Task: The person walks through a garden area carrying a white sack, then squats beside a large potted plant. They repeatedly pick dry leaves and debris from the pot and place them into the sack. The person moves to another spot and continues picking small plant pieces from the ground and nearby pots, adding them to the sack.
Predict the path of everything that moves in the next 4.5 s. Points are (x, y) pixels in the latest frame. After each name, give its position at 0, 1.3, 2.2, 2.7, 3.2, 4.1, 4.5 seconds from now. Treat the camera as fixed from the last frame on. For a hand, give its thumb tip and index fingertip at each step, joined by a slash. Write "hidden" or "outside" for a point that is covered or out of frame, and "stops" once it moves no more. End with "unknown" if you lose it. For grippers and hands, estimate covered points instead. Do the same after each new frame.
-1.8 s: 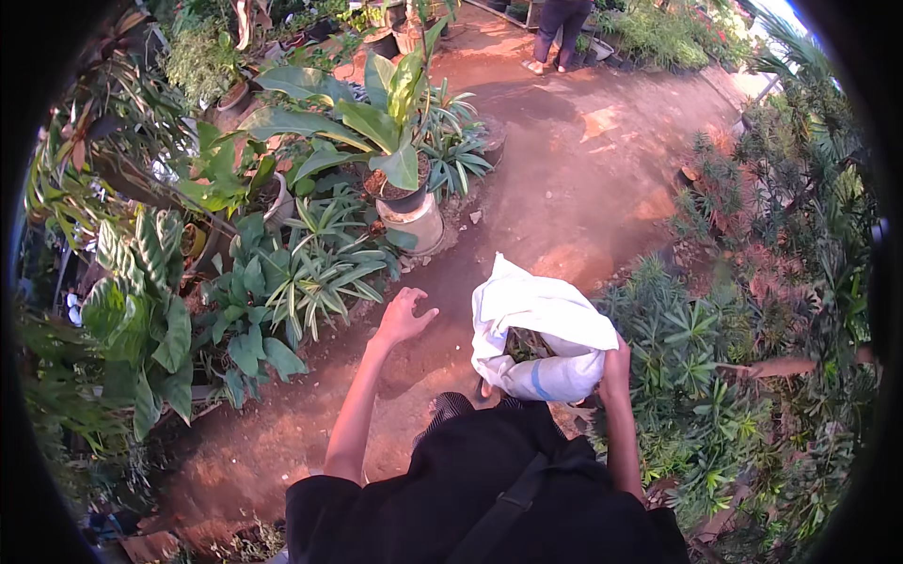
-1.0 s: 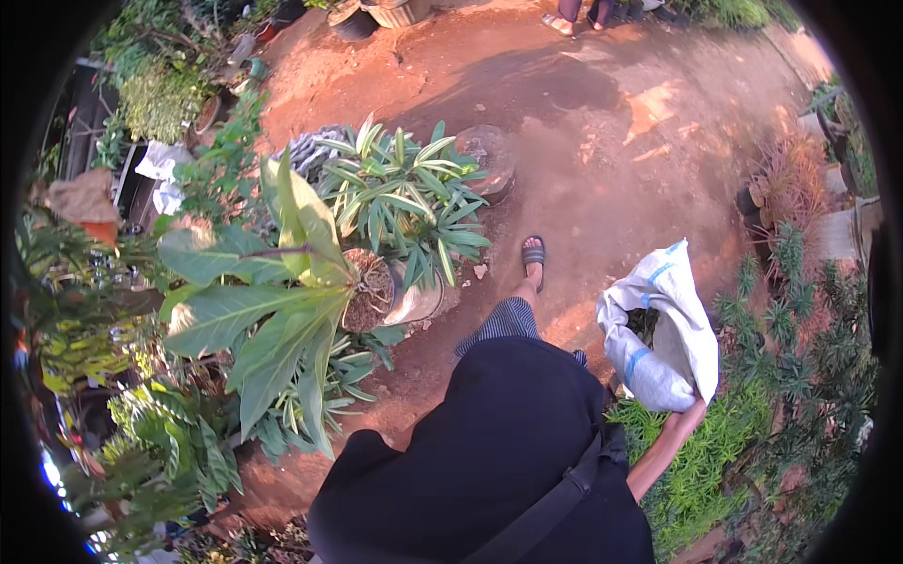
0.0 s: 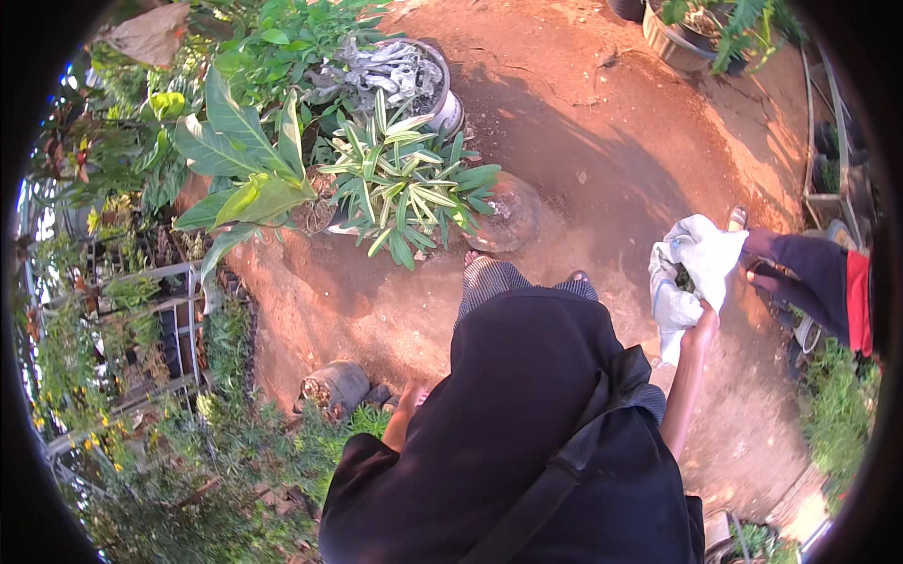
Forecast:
white woven sack with blue stripe: (691, 279) (524, 13) outside outside (448, 28) (457, 31) (460, 34)
left hand: (421, 371)/(421, 377) (485, 138)/(488, 145) (477, 2)/outside (469, 13)/(461, 17) (442, 38)/(436, 38) (449, 38)/(444, 37) (454, 39)/(447, 40)
right hand: (702, 301)/(702, 291) outside/(536, 2) outside outside (431, 11)/(417, 14) (417, 48)/(417, 48) (409, 35)/(409, 34)

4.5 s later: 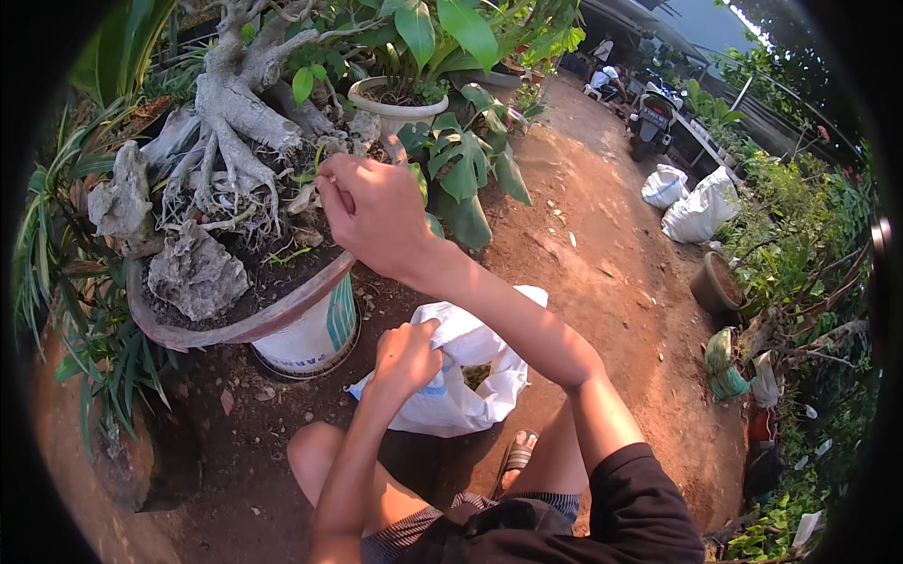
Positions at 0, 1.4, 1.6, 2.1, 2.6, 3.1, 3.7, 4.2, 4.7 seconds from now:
white woven sack with blue stripe: (454, 367) (445, 347) (446, 350) (428, 374) (431, 376) (432, 371) (437, 355) (435, 364) (445, 363)
left hand: (431, 353)/(431, 332) (461, 297)/(448, 290) (465, 294)/(454, 286) (466, 303)/(459, 301) (472, 306)/(469, 305) (456, 302)/(457, 302) (434, 290)/(433, 290) (442, 293)/(433, 288) (434, 300)/(430, 287)
right hand: (323, 186)/(334, 189) (491, 366)/(492, 365) (493, 359)/(498, 356) (330, 275)/(331, 258) (293, 257)/(296, 246) (344, 219)/(344, 213) (489, 349)/(489, 346) (441, 307)/(441, 297) (288, 278)/(287, 264)

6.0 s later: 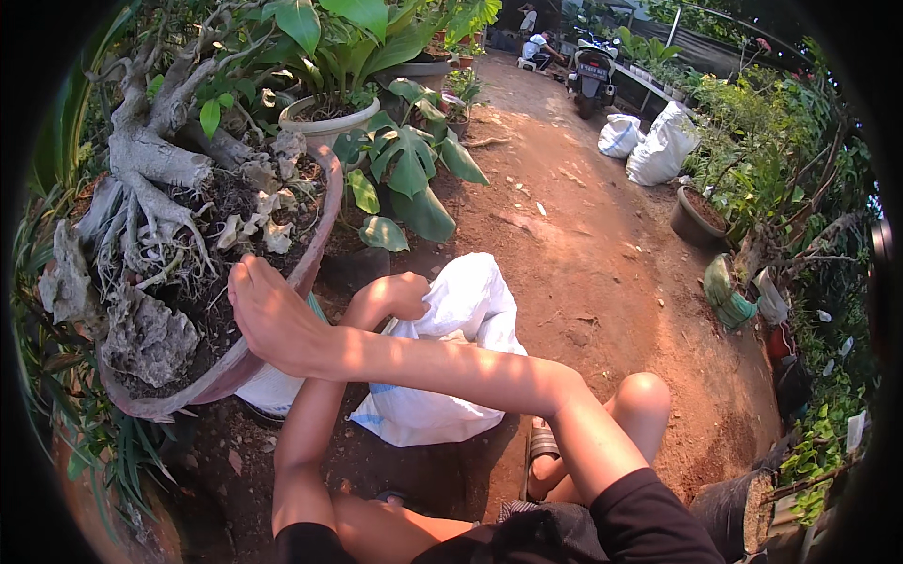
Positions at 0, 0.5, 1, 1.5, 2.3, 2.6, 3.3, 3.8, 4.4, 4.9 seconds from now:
white woven sack with blue stripe: (444, 345) (440, 366) (441, 367) (435, 373) (430, 364) (435, 363) (449, 351) stops
left hand: (427, 310)/(423, 303) (421, 310)/(419, 304) (418, 312)/(416, 305) (413, 306)/(411, 302) (408, 306)/(404, 300) (410, 300)/(403, 298) (391, 310)/(382, 314) (386, 345)/(377, 347) (383, 349)/(374, 347) (383, 340)/(375, 342)
right hand: (236, 295)/(238, 285) (229, 278)/(233, 268) (227, 262)/(232, 255) (244, 240)/(250, 240) (466, 342)/(466, 334) (381, 241)/(379, 234) (307, 186)/(301, 180) (307, 186)/(300, 184) (295, 186)/(288, 191) (320, 157)/(315, 162)

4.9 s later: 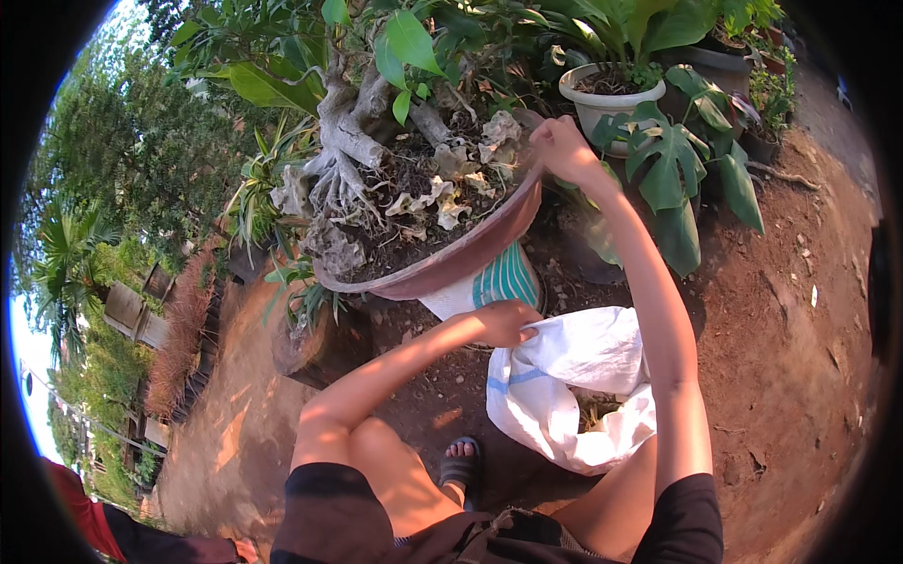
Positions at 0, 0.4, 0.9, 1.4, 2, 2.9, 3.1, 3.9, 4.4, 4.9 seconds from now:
white woven sack with blue stripe: (576, 388) (590, 382) (591, 382) (588, 388) (588, 386) (581, 394) (576, 394) (569, 390) (570, 389) (543, 395)
left hand: (533, 335)/(531, 332) (538, 315)/(538, 312) (536, 317)/(536, 315) (547, 307)/(543, 302) (551, 288)/(547, 281) (312, 213)/(313, 210) (330, 221)/(322, 208) (340, 239)/(335, 220) (283, 255)/(275, 238) (505, 378)/(516, 373)
right hand: (534, 145)/(532, 148) (569, 383)/(573, 378) (564, 387)/(564, 363) (554, 359)/(561, 336) (569, 333)/(568, 323) (593, 326)/(596, 319) (593, 336)/(597, 329) (583, 334)/(587, 329) (588, 333)/(592, 327) (566, 340)/(569, 333)

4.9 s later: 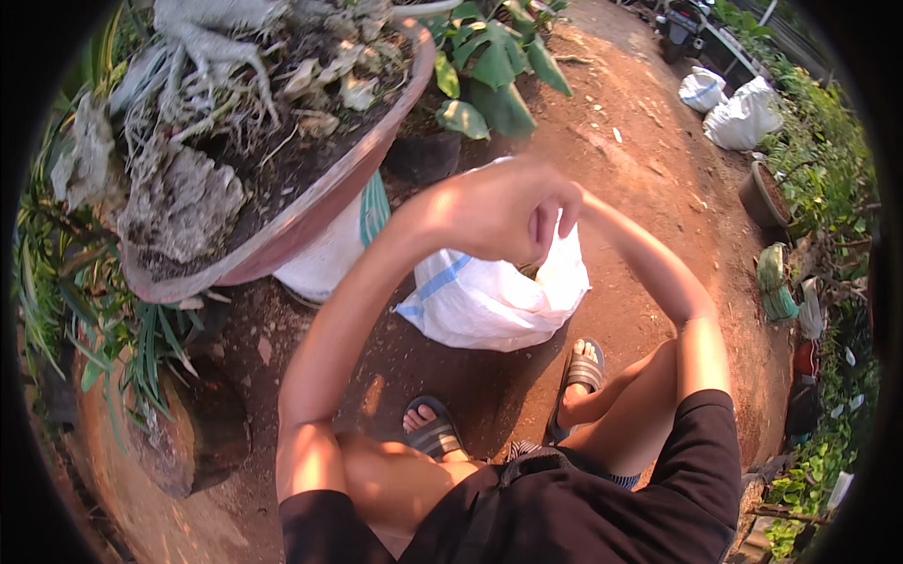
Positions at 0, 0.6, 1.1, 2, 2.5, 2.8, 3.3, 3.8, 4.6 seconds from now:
white woven sack with blue stripe: (497, 282) (512, 262) (512, 263) (498, 273) (488, 274) (483, 276) stops
left hand: (531, 247)/(545, 232) (540, 263)/(544, 258) (535, 274)/(527, 263) (521, 233)/(510, 228) (475, 188)/(461, 190) (478, 168)/(470, 172) (419, 17)/outside (355, 54)/(348, 37) (361, 61)/(356, 45)
right hand: (491, 215)/(487, 210) (505, 206)/(504, 194) (492, 198)/(488, 186) (509, 196)/(505, 186) (482, 215)/(474, 194) (469, 207)/(468, 202) (464, 205)/(463, 200) (467, 212)/(466, 206) (480, 212)/(479, 205)

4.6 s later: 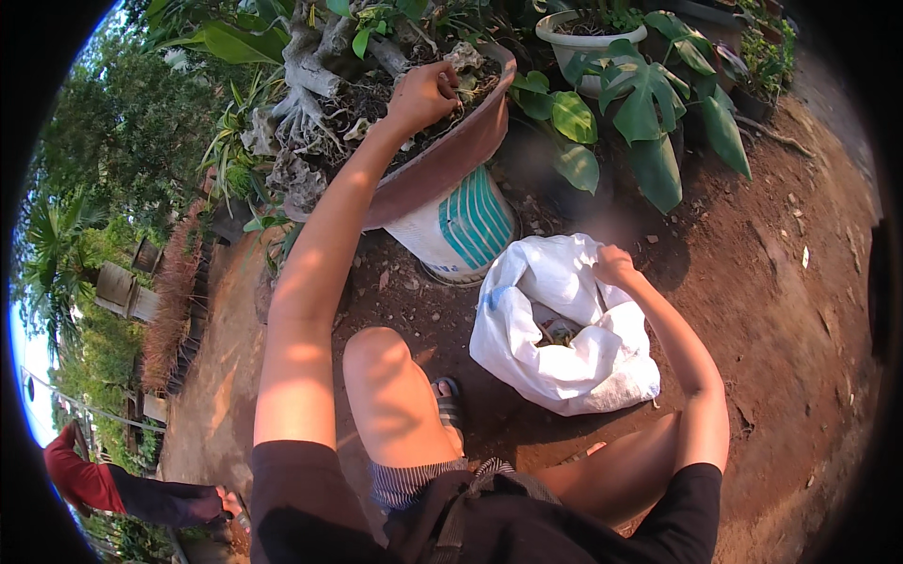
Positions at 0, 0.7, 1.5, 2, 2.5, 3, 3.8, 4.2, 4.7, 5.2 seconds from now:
white woven sack with blue stripe: (562, 326) (564, 325) (577, 314) (585, 322) (582, 319) (577, 314) (544, 318) (530, 310) (550, 323) (543, 328)
left hand: (452, 102)/(451, 87) (453, 89)/(448, 74) (514, 271)/(515, 264) (493, 261)/(486, 250) (499, 301)/(507, 297) (468, 277)/(466, 270) (499, 259)/(500, 267) (445, 277)/(454, 276) (456, 305)/(467, 300) (460, 290)/(444, 272)
right hand: (596, 267)/(602, 261) (606, 270)/(611, 255) (652, 231)/(648, 236) (667, 269)/(656, 274) (643, 259)/(651, 249) (649, 275)/(656, 281) (595, 268)/(643, 252) (615, 272)/(603, 263) (631, 267)/(617, 274) (625, 234)/(632, 217)

